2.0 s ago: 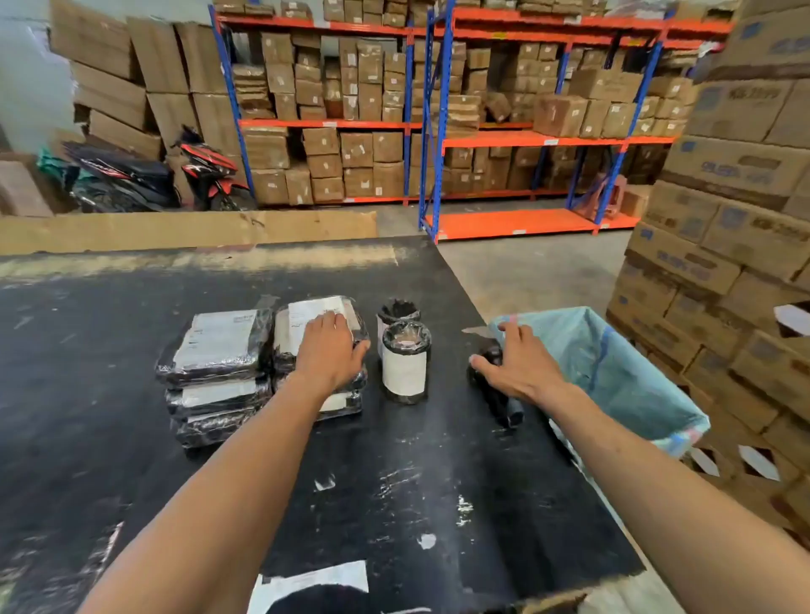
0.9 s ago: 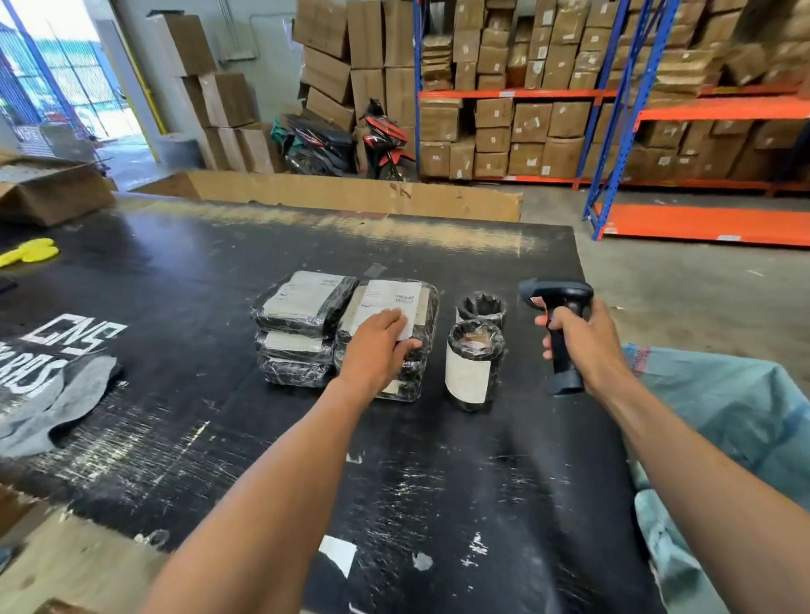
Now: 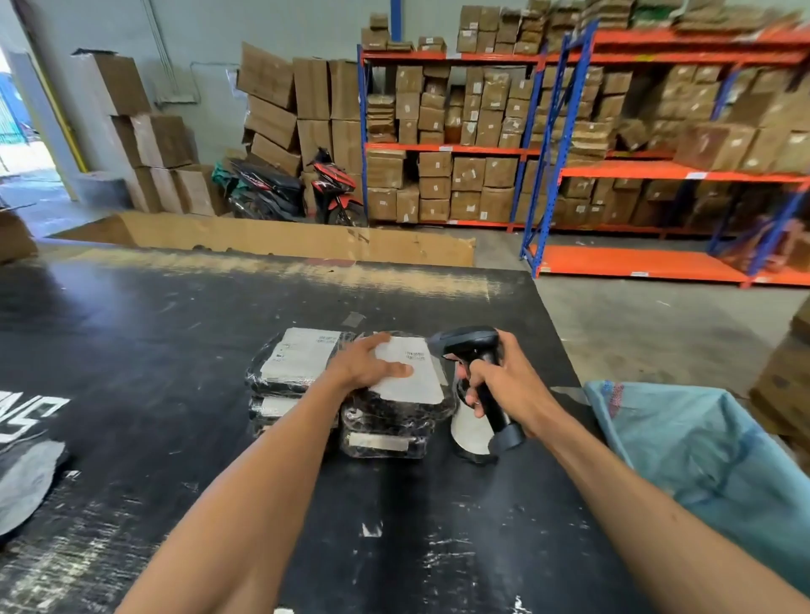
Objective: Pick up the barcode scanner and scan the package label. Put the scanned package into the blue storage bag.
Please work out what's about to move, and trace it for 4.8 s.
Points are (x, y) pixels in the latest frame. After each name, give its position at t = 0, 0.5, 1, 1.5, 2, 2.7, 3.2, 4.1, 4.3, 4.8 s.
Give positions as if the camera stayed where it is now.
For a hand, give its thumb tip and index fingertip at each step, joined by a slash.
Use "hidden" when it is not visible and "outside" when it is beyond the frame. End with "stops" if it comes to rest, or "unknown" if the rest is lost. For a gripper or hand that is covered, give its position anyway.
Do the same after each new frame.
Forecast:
black handheld barcode scanner: (482, 377) (442, 386) (393, 381) (386, 376) (383, 378) (407, 491) (411, 549) (400, 531) stops
flat black-wrapped package with white label: (400, 373) (379, 361) (346, 350) (337, 351) (333, 355) (324, 366) (331, 385) (550, 378) (641, 384) (690, 461)
left hand: (412, 366)/(389, 336) (387, 368)/(368, 326) (356, 358)/(335, 316) (348, 359)/(328, 316) (344, 363)/(325, 319) (330, 376)/(310, 333) (340, 393)/(318, 348) (537, 372)/(538, 329) (617, 360)/(589, 315) (634, 419)/(606, 387)
right hand: (471, 376)/(476, 336) (412, 335)/(437, 321) (366, 354)/(388, 333) (363, 350)/(380, 330) (357, 350)/(377, 328) (364, 430)/(390, 417) (374, 485)/(403, 485) (564, 379)/(588, 339) (653, 384)/(678, 345) (697, 459)/(708, 429)

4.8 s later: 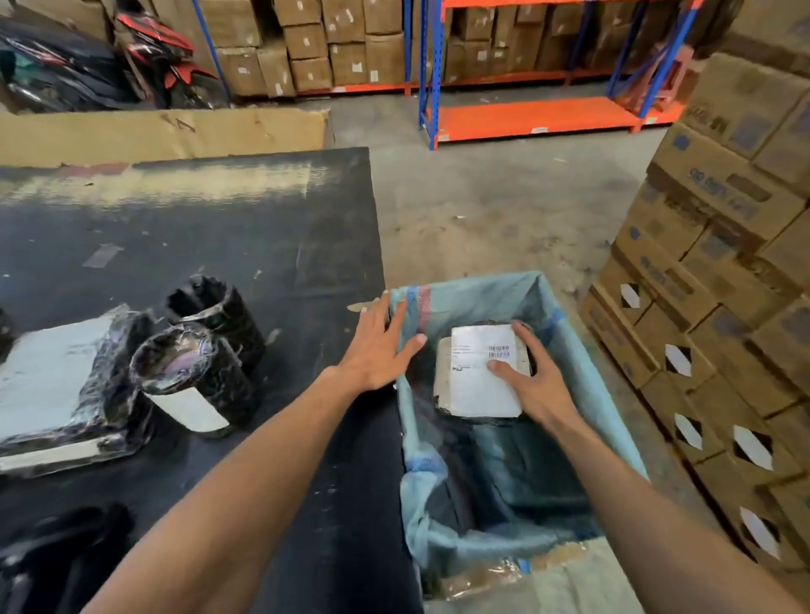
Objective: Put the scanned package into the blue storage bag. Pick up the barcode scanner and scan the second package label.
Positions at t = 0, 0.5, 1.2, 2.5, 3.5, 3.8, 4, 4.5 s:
black handheld barcode scanner: (51, 557) (51, 557) (51, 557) (51, 557) (51, 557) (51, 557) (76, 612) (85, 601)
flat black-wrapped package with white label: (482, 371) (439, 394) (434, 410) (436, 406) hidden hidden hidden hidden
flat black-wrapped package with white label: (61, 380) (61, 380) (61, 380) (61, 380) (61, 380) (66, 379) (71, 377) (82, 397)
left hand: (421, 336)/(400, 298) (412, 332)/(398, 298) (412, 333)/(397, 300) (408, 337)/(397, 300) (34, 371)/(15, 346) (36, 396)/(21, 371) (54, 385)/(18, 355) (72, 410)/(8, 353)
right hand: (489, 367)/(507, 328) (436, 389)/(454, 360) (423, 404)/(431, 380) (447, 378)/(465, 357) outside/(51, 366) outside/(47, 496) outside/(61, 504) outside/(59, 504)

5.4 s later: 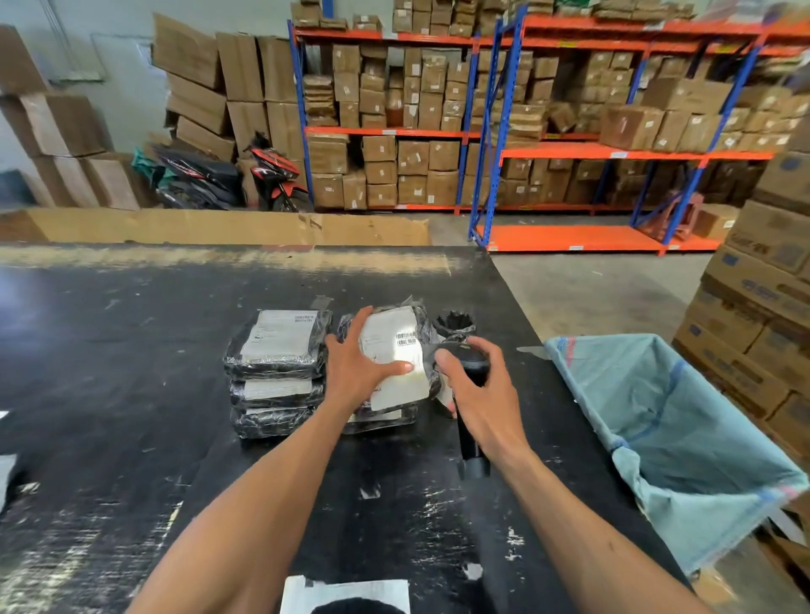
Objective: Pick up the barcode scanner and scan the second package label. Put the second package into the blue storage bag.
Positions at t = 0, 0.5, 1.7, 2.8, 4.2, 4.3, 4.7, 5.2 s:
black handheld barcode scanner: (470, 403) (433, 377) (433, 367) (418, 489) (401, 489) stops
flat black-wrapped package with white label: (392, 354) (369, 343) (366, 353) (338, 322) (579, 318) (614, 319) (663, 388) (617, 477)
left hand: (416, 365)/(373, 308) (396, 353)/(350, 293) (394, 362)/(350, 301) (368, 331)/(314, 273) (558, 292)/(538, 263) (574, 276)/(571, 265) (603, 371)/(568, 350) (587, 376)/(557, 351)
right hand: (441, 350)/(460, 336) (401, 358)/(423, 329) (402, 348)/(421, 326) (371, 449)/(394, 432) (565, 315)/(598, 270) (600, 317)/(629, 276) (654, 392)/(665, 364) (605, 482)/(600, 457)

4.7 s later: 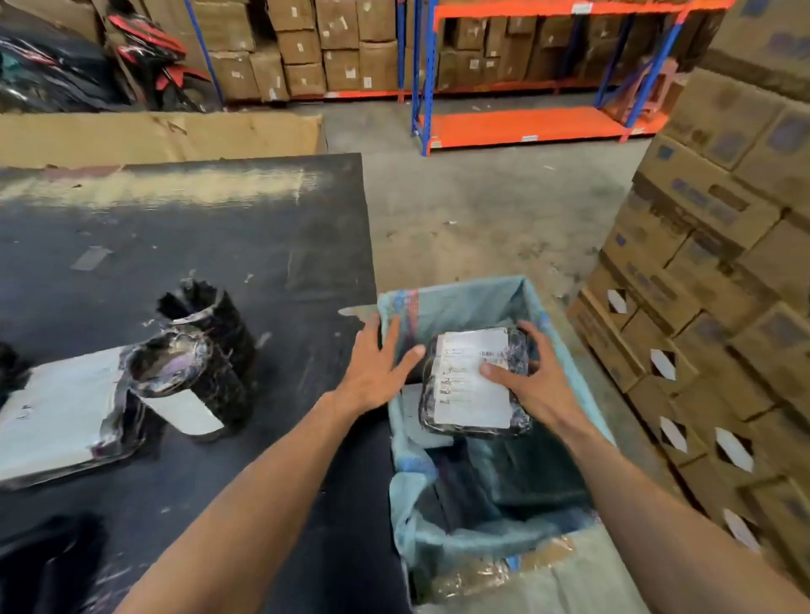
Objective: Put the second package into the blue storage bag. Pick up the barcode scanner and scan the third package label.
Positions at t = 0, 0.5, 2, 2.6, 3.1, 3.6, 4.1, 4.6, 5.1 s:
black handheld barcode scanner: (44, 572) (44, 572) (44, 572) (44, 572) (44, 572) (44, 572) (42, 612) (84, 562) (97, 511)
flat black-wrapped package with white label: (476, 381) (446, 465) (439, 487) (442, 491) hidden hidden hidden hidden hidden
flat black-wrapped package with white label: (70, 414) (70, 414) (70, 414) (70, 414) (70, 414) (70, 414) (70, 414) (77, 434) (101, 472)
left hand: (421, 348)/(393, 315) (409, 351)/(383, 314) (408, 352)/(384, 314) (405, 354)/(384, 319) (320, 319)/(306, 296) (63, 341)/(41, 345) (67, 416)/(59, 380) (77, 441)/(61, 406) (85, 483)/(80, 402)
right hand: (483, 374)/(511, 328) (439, 467)/(453, 425) (430, 482)/(435, 437) (455, 404)/(477, 374) (359, 366)/(415, 330) (41, 362)/(128, 301) outside/(60, 497) (8, 573)/(31, 509) (25, 503)/(51, 448)

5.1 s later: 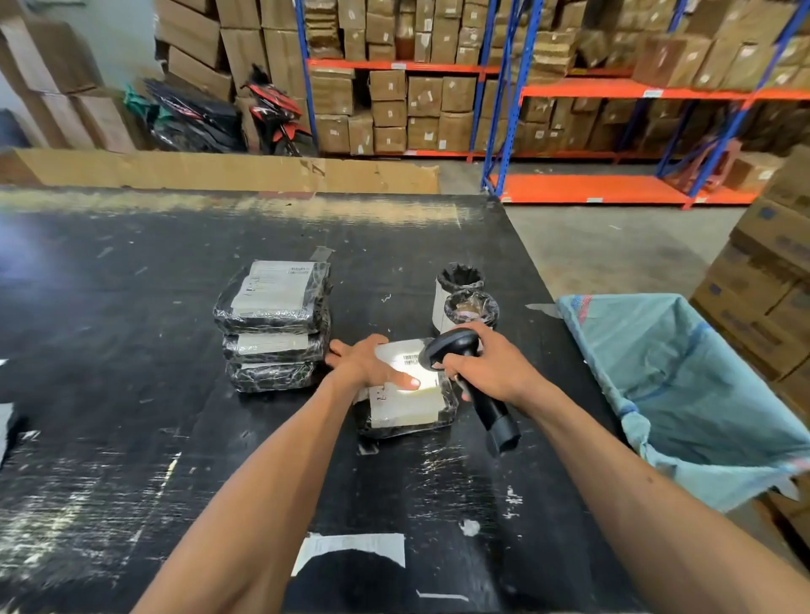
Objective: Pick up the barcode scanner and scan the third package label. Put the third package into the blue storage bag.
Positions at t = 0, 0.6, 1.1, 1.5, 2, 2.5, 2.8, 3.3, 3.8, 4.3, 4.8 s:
black handheld barcode scanner: (477, 384) (469, 348) (461, 321) (461, 319) (452, 313) (447, 322) (441, 326) (400, 416) (382, 432) stops
flat black-wrapped package with white label: (405, 386) (403, 374) (385, 318) (381, 316) (380, 316) (374, 322) (370, 319) (318, 262) (304, 295) (359, 285) (541, 286)
left hand: (419, 383)/(384, 339) (420, 377)/(403, 333) (403, 311)/(379, 273) (401, 309)/(377, 272) (402, 309)/(377, 271) (397, 316)/(373, 279) (392, 312)/(368, 275) (338, 254)/(306, 220) (324, 287)/(293, 255) (378, 278)/(351, 240) (522, 245)/(530, 238)
right hand: (447, 368)/(448, 341) (446, 327)/(448, 302) (427, 279)/(447, 260) (425, 282)/(445, 260) (414, 277)/(442, 254) (412, 289)/(436, 268) (410, 294)/(432, 273) (355, 371)/(378, 356) (334, 392)/(362, 383) (402, 287)/(421, 248) (555, 292)/(566, 247)

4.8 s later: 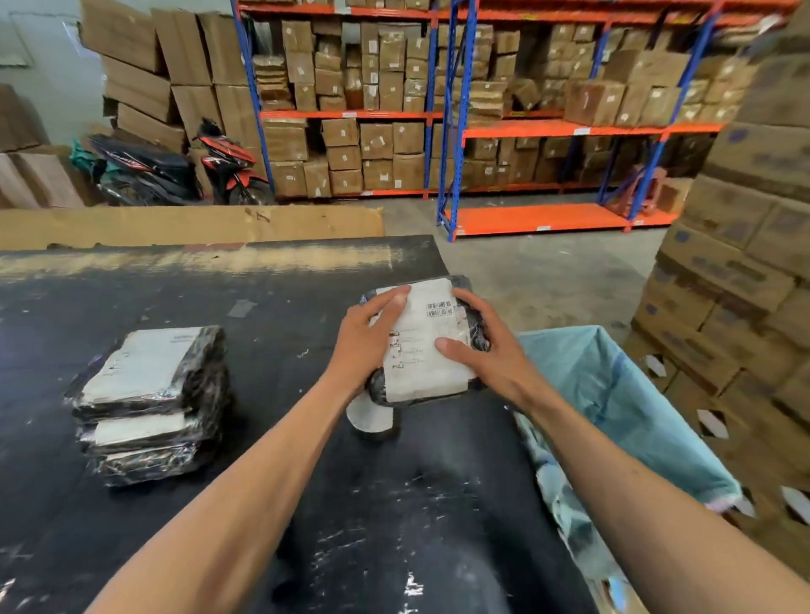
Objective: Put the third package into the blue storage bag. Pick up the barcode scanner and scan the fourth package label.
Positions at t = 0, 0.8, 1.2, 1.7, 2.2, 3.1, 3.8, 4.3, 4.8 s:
flat black-wrapped package with white label: (424, 342) (563, 427) (521, 435) (517, 438) (512, 439) (535, 431) hidden hidden hidden
flat black-wrapped package with white label: (147, 367) (147, 367) (147, 367) (147, 367) (147, 367) (147, 367) (147, 367) (178, 359) (197, 352)
left hand: (403, 299)/(412, 291) (520, 381)/(498, 354) (519, 381)/(496, 354) (517, 382)/(496, 353) (514, 383)/(495, 353) (519, 374)/(501, 365) (410, 310)/(387, 300) (197, 337)/(166, 337) (188, 353)/(140, 332)
right hand: (440, 347)/(451, 298) (562, 429)/(568, 400) (518, 436)/(524, 412) (511, 438)/(517, 417) (503, 445)/(505, 424) (561, 412)/(572, 398) (473, 339)/(499, 323) (251, 383)/(285, 345) (220, 511)/(251, 455)

